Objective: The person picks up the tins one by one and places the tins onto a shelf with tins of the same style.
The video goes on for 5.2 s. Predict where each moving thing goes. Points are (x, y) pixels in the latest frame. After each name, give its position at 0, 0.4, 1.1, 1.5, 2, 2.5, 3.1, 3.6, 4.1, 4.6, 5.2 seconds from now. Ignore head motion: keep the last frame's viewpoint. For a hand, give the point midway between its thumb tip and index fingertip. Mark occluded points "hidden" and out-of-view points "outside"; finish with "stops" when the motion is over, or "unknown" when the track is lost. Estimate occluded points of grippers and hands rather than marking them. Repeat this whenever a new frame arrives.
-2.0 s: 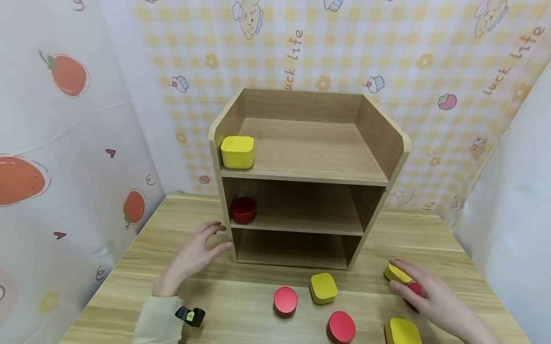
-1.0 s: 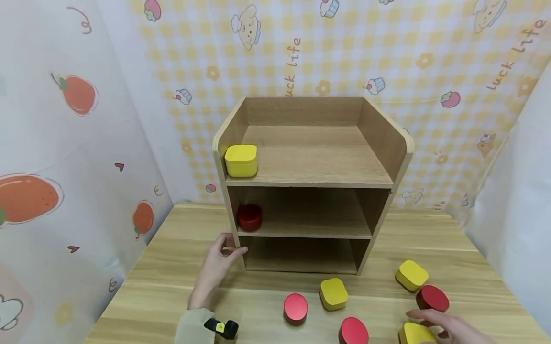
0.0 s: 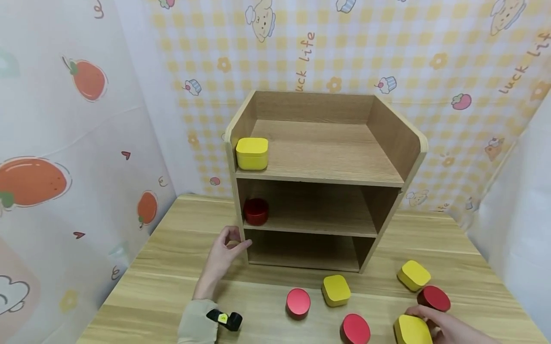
yellow square tin: (413, 332) (401, 318) (368, 290) (339, 262) (315, 208) (302, 175) (296, 157) stops
right hand: (414, 335) (400, 321) (366, 293) (335, 265) (312, 213) (296, 178) (291, 156) (290, 149) (292, 141) (305, 143) (320, 197)

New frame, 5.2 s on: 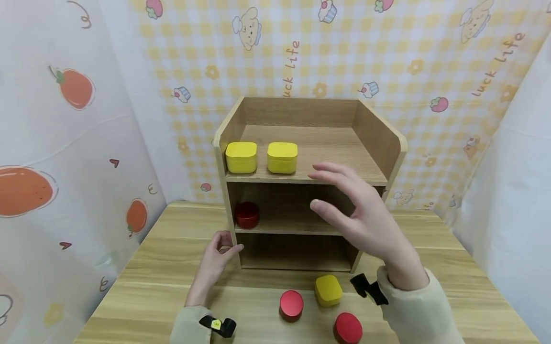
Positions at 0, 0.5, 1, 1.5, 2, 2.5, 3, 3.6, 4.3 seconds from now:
right hand: (306, 194) (308, 247) (308, 269) (317, 269) (316, 275) (320, 285) (324, 292) (326, 293) (327, 287)

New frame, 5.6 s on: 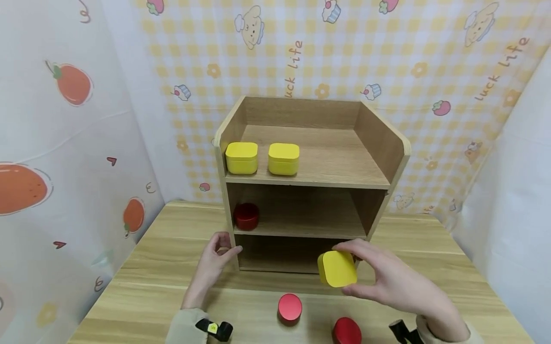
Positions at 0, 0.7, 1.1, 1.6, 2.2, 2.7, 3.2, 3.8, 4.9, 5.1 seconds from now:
yellow square tin: (337, 269) (339, 230) (333, 187) (332, 156) (330, 154) (327, 161) stops
right hand: (336, 272) (339, 233) (334, 189) (331, 154) (327, 150) (324, 156) (324, 155) (323, 141) (405, 190) (417, 208)

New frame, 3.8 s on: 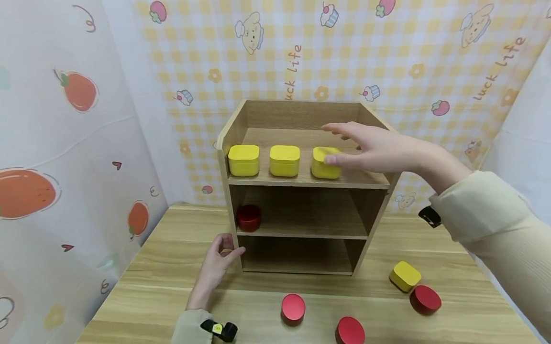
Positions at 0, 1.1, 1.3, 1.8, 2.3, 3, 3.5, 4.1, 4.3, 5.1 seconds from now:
right hand: (323, 143) (403, 189) (416, 207) (421, 237) (412, 249) (405, 262) (404, 269) (401, 271) (400, 271) (402, 267)

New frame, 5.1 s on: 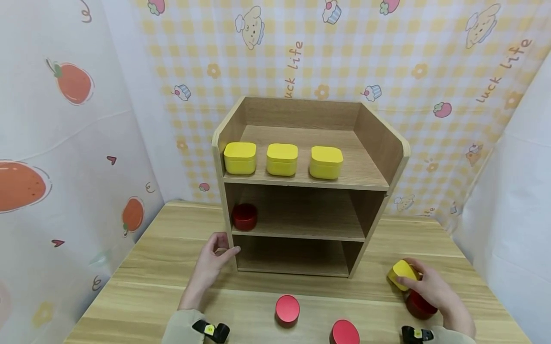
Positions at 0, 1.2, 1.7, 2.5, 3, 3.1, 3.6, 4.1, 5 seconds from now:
yellow square tin: (403, 275) (414, 253) (417, 251) (398, 246) (382, 228) (383, 222) (381, 183) (378, 168) (374, 167)
right hand: (399, 270) (410, 252) (412, 249) (391, 246) (376, 229) (378, 222) (374, 185) (369, 169) (367, 163)

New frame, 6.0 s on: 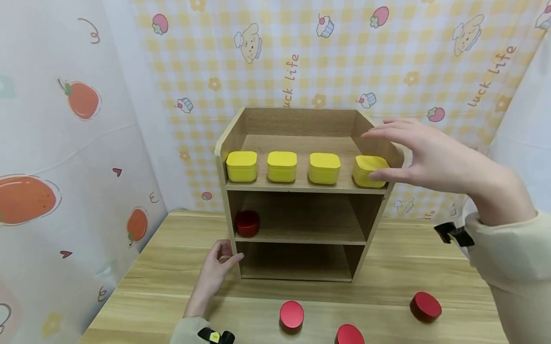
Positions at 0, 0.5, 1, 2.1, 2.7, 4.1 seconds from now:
red round tin: (292, 316) (292, 316) (292, 316) (292, 316) (292, 315) (289, 295)
right hand: (366, 158) (370, 187) (342, 246) (285, 295) (282, 317) (281, 298)

